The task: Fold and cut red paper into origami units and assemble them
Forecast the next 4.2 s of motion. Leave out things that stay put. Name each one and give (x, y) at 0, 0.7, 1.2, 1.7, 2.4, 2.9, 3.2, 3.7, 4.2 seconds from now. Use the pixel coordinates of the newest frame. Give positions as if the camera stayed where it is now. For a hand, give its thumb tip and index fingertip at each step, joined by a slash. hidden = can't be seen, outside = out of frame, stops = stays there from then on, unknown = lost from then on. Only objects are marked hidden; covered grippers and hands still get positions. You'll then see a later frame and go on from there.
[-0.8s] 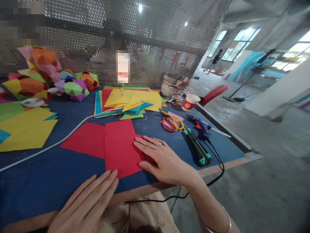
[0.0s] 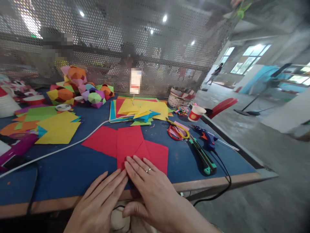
red paper sheet: (132, 148) (131, 151) (133, 152) (134, 152) (134, 150) (139, 154) (142, 154) (145, 155) (148, 153)
green and black utility knife: (202, 155) (202, 155) (202, 155) (202, 155) (202, 150) (204, 179) (187, 187) (198, 187) (192, 195)
left hand: (108, 204)/(128, 182) (97, 211)/(123, 185) (106, 202)/(123, 190) unknown
right hand: (120, 211)/(124, 165) (133, 181)/(135, 150) (123, 207)/(127, 159) (132, 181)/(135, 147) (202, 154)/(203, 144) (215, 189)/(204, 169) (197, 196)/(182, 175) (204, 197)/(190, 175) (201, 204)/(184, 183)

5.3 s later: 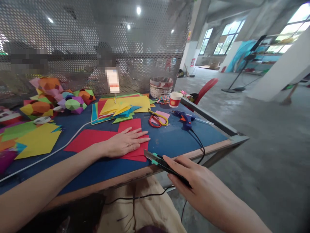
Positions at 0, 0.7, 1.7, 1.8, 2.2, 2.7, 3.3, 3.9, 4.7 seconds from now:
red paper sheet: (132, 138) (132, 140) (127, 140) (125, 140) (115, 147) stops
green and black utility knife: (167, 167) (165, 171) (158, 170) (157, 170) (155, 170) (154, 171) (149, 171) (148, 175) (144, 177)
left hand: (141, 146)/(150, 139) (141, 146)/(150, 140) (136, 149)/(144, 139) (135, 151)/(142, 140) (131, 152)/(137, 141) (133, 154)/(141, 144) stops
right hand: (173, 173)/(161, 159) (172, 176)/(160, 161) (164, 174)/(154, 159) (164, 174)/(153, 160) (162, 173)/(151, 159) (162, 176)/(150, 163) (156, 178)/(144, 165) (155, 181)/(142, 168) (152, 184)/(139, 170)

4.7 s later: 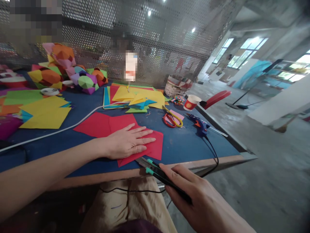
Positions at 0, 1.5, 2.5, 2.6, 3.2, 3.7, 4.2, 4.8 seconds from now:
small red paper offcut: hidden hidden hidden hidden (136, 135) (131, 89) (132, 97) (132, 97)
green and black utility knife: (163, 177) (152, 181) (179, 164) (186, 145) (174, 130) (175, 131) (179, 131) (182, 136)
right hand: (170, 185)/(156, 168) (161, 189)/(147, 172) (183, 172)/(171, 153) (189, 153)/(183, 137) (181, 135)/(178, 126) (180, 135)/(180, 127) (183, 136)/(184, 126) (147, 159)/(149, 134)

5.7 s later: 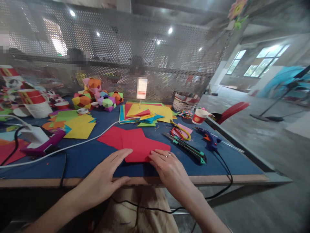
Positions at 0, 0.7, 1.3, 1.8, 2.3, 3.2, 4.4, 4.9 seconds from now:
red paper sheet: (137, 147) (129, 161) (128, 167) (128, 162) (126, 149) (118, 150) (118, 153) (118, 153)
scissors with red and yellow handles: (180, 131) (180, 131) (180, 131) (179, 130) (173, 128) (167, 146) (167, 151) (168, 148)
left hand: (126, 173)/(132, 151) (112, 182)/(134, 171) (113, 189)/(132, 180) (144, 132)/(144, 134) (137, 129)/(138, 130) (130, 127)/(132, 131) (132, 131)/(135, 133) (132, 130)/(135, 132)
right hand: (153, 160)/(147, 156) (159, 173)/(155, 165) (156, 179)/(150, 181) (176, 128)/(178, 125) (167, 127)/(165, 126) (155, 148)/(159, 150) (151, 152)/(159, 152) (160, 144)/(161, 151)

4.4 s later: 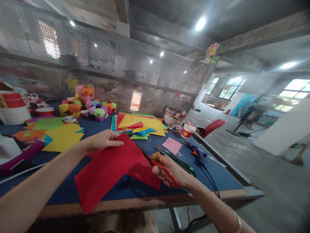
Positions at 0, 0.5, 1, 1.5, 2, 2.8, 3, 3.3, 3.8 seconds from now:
red paper sheet: (108, 170) (108, 170) (109, 170) (108, 170) (107, 171) (107, 171) (108, 172) (108, 172) (113, 150)
scissors with red and yellow handles: (160, 167) (162, 164) (158, 167) (157, 168) (157, 168) (156, 168) (162, 166) (164, 165) (178, 146)
left hand: (126, 145)/(128, 147) (127, 145)/(129, 147) (127, 145)/(128, 147) (127, 146)/(129, 148) (127, 147)/(130, 148) (127, 147)/(130, 148) (126, 148)/(128, 149) (125, 152)/(129, 147) (119, 125)/(120, 127)
right hand: (146, 170)/(152, 169) (155, 161)/(154, 168) (147, 169)/(155, 170) (142, 170)/(154, 170) (143, 171)/(153, 172) (143, 169)/(153, 172) (150, 161)/(156, 167) (154, 162)/(157, 163) (175, 145)/(177, 142)

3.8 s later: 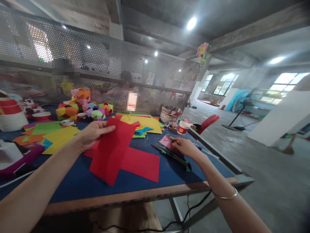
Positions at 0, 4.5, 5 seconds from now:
red paper sheet: (112, 149) (129, 156) (129, 157)
right hand: (171, 142)/(173, 139) (149, 170)/(150, 154) (153, 173)/(149, 153)

